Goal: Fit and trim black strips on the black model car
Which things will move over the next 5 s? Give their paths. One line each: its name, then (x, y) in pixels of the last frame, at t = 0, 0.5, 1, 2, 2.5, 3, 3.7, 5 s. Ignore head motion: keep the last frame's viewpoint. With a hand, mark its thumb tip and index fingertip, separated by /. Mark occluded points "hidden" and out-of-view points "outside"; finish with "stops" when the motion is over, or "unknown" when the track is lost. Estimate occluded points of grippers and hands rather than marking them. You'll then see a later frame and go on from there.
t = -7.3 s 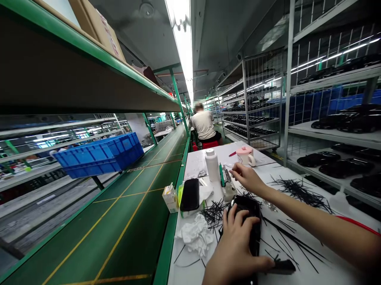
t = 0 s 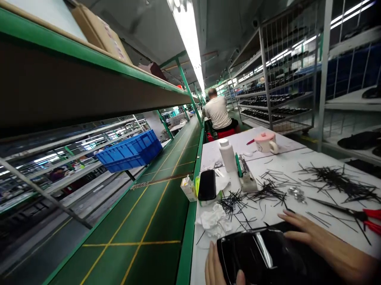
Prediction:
black model car: hidden (277, 255) (267, 250) (288, 250) (284, 246) (283, 244) (281, 241) (276, 236)
black tweezers: hidden (322, 222) (322, 222) (322, 222) (318, 220) (358, 211) (318, 239) (339, 248)

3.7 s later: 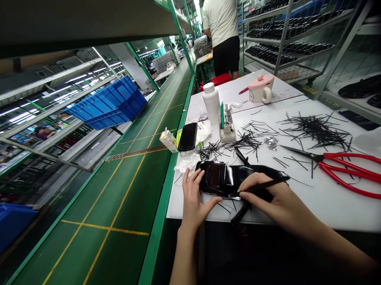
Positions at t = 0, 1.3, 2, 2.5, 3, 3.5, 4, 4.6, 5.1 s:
black tweezers: (264, 185) (279, 188) (319, 167) (295, 170) stops
thin black strip: hidden (235, 198) (218, 204) (216, 200) (216, 202) (216, 202) (213, 200) (239, 189) (241, 190)
left hand: (219, 196)/(204, 173) (228, 194)/(228, 209) (219, 193)/(216, 210) (217, 191)/(214, 207) (216, 192)/(214, 206) (216, 192)/(214, 207) (216, 192)/(212, 207) (237, 188)/(225, 203) (240, 191)/(227, 204)
right hand: (242, 192)/(241, 194) (258, 200)/(258, 197) (294, 168)/(299, 182) (289, 149)/(287, 153) (275, 146)/(278, 150) (279, 148)/(279, 153) (275, 149)/(278, 154) (250, 183)/(255, 190) (247, 186)/(252, 195)

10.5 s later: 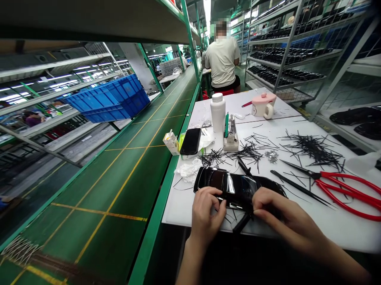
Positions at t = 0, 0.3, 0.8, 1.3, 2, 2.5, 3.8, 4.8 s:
black model car: (239, 189) (239, 189) (239, 189) (237, 188) (236, 188) (234, 189) stops
thin black strip: (224, 199) (230, 199) (227, 198) (226, 202) (226, 201) (226, 202) (225, 200) (234, 206)
left hand: (222, 201)/(219, 212) (225, 200)/(226, 214) (224, 200)/(222, 213) (222, 200)/(220, 207) (224, 199)/(219, 199) (227, 198)/(219, 199) (228, 199)/(219, 198) (233, 208)/(233, 208)
right hand: (256, 209)/(259, 218) (259, 211)/(261, 220) (236, 201)/(226, 197) (241, 202)/(237, 206) (241, 202)/(236, 206) (248, 205)/(243, 208) (252, 203)/(246, 210) (243, 203)/(242, 210)

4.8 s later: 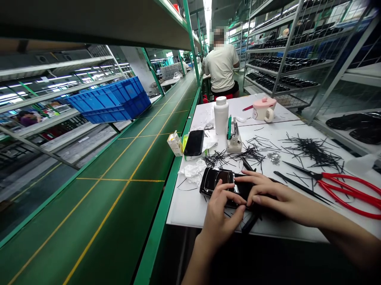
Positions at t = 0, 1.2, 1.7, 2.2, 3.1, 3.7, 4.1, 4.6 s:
black model car: (241, 188) (247, 189) stops
red-handled scissors: (338, 187) hidden hidden (296, 204) (283, 209) (283, 210) (283, 210) (289, 206)
left hand: (241, 206)/(241, 206) (226, 191)/(222, 201) (224, 194)/(221, 204) (223, 195)/(219, 205) (225, 196)/(221, 208) stops

